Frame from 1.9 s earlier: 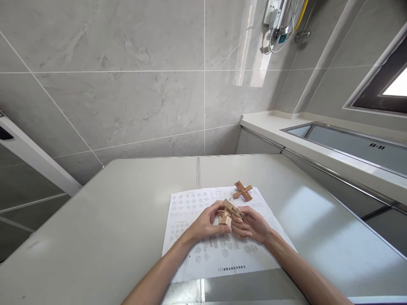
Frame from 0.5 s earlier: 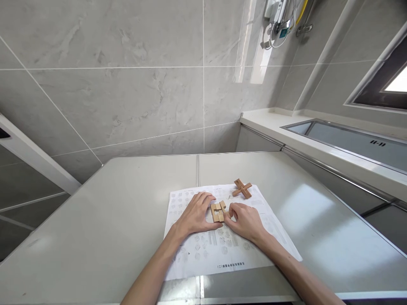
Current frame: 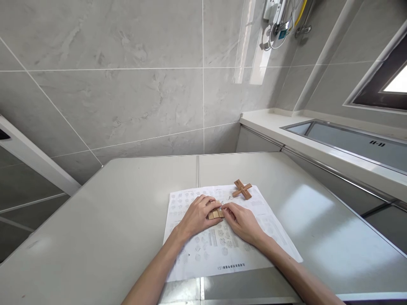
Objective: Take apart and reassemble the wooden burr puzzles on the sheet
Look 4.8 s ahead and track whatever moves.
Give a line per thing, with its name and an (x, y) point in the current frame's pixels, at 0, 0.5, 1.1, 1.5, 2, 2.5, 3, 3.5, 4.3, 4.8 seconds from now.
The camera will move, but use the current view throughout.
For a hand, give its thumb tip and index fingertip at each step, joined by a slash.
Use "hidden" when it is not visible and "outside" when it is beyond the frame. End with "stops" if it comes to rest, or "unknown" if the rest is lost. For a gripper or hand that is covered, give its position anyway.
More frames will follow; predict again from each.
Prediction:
light wooden block burr puzzle pieces: (216, 213) (203, 209) (189, 203) (181, 199) stops
left hand: (223, 218)/(224, 206) (196, 195)/(196, 194) (199, 197)/(200, 196) (227, 225)/(233, 204) stops
right hand: (226, 210)/(224, 214) (226, 211)/(225, 216) (226, 212)/(225, 216) (227, 211)/(230, 218) (227, 212)/(229, 218) (226, 212)/(227, 218) (227, 213)/(228, 219) (226, 213)/(228, 219) (234, 201)/(239, 189) (238, 197)/(239, 188)

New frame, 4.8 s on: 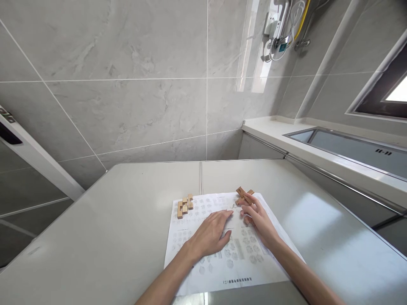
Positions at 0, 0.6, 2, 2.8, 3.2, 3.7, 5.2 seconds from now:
brown wooden cross puzzle of slotted planks: (245, 196) (241, 201) (228, 219) (230, 218) (230, 218) (228, 214) (221, 207)
left hand: (230, 234)/(236, 213) (226, 222)/(229, 214) (239, 245)/(232, 205) (243, 247)/(231, 203) (243, 245)/(231, 205) (240, 240)/(228, 203) (221, 208)/(223, 203)
right hand: (243, 205)/(244, 195) (244, 202)/(253, 212) (235, 222)/(226, 220) (234, 223)/(225, 219) (235, 220)/(227, 217) (240, 214)/(234, 215) (237, 213)/(235, 210)

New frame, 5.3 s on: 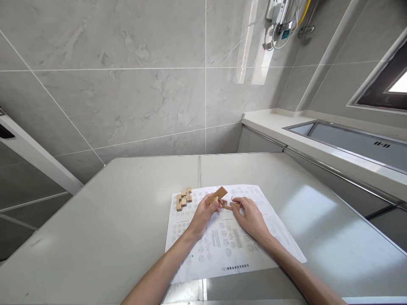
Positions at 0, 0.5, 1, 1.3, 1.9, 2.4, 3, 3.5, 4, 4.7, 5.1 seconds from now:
brown wooden cross puzzle of slotted planks: (219, 199) (221, 201) (229, 205) (227, 209) (226, 211) (225, 209) (221, 206) stops
left hand: (219, 199)/(221, 195) (227, 209)/(221, 195) (230, 210)/(227, 199) (225, 204)/(228, 202) (221, 202)/(230, 200) (217, 200)/(225, 197) (215, 197)/(225, 198) (219, 200)/(225, 198) (219, 200)/(223, 197) stops
right hand: (234, 206)/(232, 203) (233, 207)/(232, 198) (229, 210)/(231, 207) (228, 207)/(228, 209) (232, 204)/(231, 206) (232, 203)/(229, 212) (235, 201)/(235, 210) (235, 201)/(235, 210) (233, 202)/(233, 211) stops

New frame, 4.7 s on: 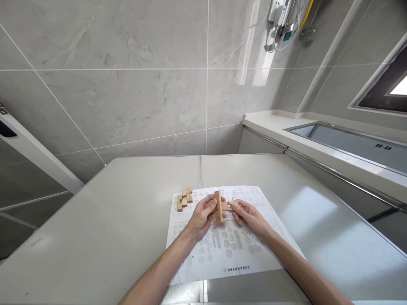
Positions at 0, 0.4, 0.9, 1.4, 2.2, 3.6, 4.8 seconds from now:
brown wooden cross puzzle of slotted planks: (221, 206) (220, 207) (221, 208) (220, 209) (217, 206) (231, 210) (229, 218)
left hand: (220, 199)/(224, 199) (218, 199)/(222, 199) (220, 204)/(227, 199) (220, 205)/(225, 201) (213, 198)/(219, 197) (230, 220)/(232, 218) (237, 234)/(230, 207)
right hand: (234, 203)/(233, 213) (234, 204)/(231, 212) (235, 202)/(231, 209) (234, 203)/(231, 211) (235, 202)/(234, 210) (240, 200)/(238, 198) (236, 206)/(232, 203)

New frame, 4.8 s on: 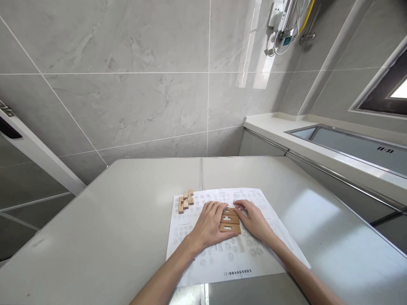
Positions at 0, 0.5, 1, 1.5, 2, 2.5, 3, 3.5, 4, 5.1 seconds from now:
brown wooden cross puzzle of slotted planks: (230, 220) (216, 209) (216, 214) (191, 214) (191, 212) (198, 212) stops
left hand: (238, 237)/(231, 209) (223, 213)/(216, 199) (216, 212)/(221, 210) (212, 214)/(217, 209) (217, 210)/(217, 211) (234, 237)/(231, 239) stops

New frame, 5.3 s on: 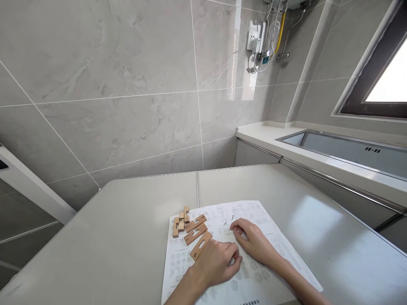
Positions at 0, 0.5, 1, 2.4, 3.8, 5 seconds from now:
light wooden block burr puzzle pieces: (181, 221) (181, 221) hidden hidden (223, 239) (238, 236)
left hand: (236, 258)/(234, 260) (236, 258)/(233, 261) (199, 213)/(201, 209) (187, 211)/(187, 205) (231, 241)/(233, 230) (238, 248)/(234, 221)
right hand: (237, 230)/(232, 232) (238, 232)/(233, 233) (237, 232)/(232, 236) (236, 233)/(232, 237) (231, 244)/(220, 230) (233, 227)/(225, 229)

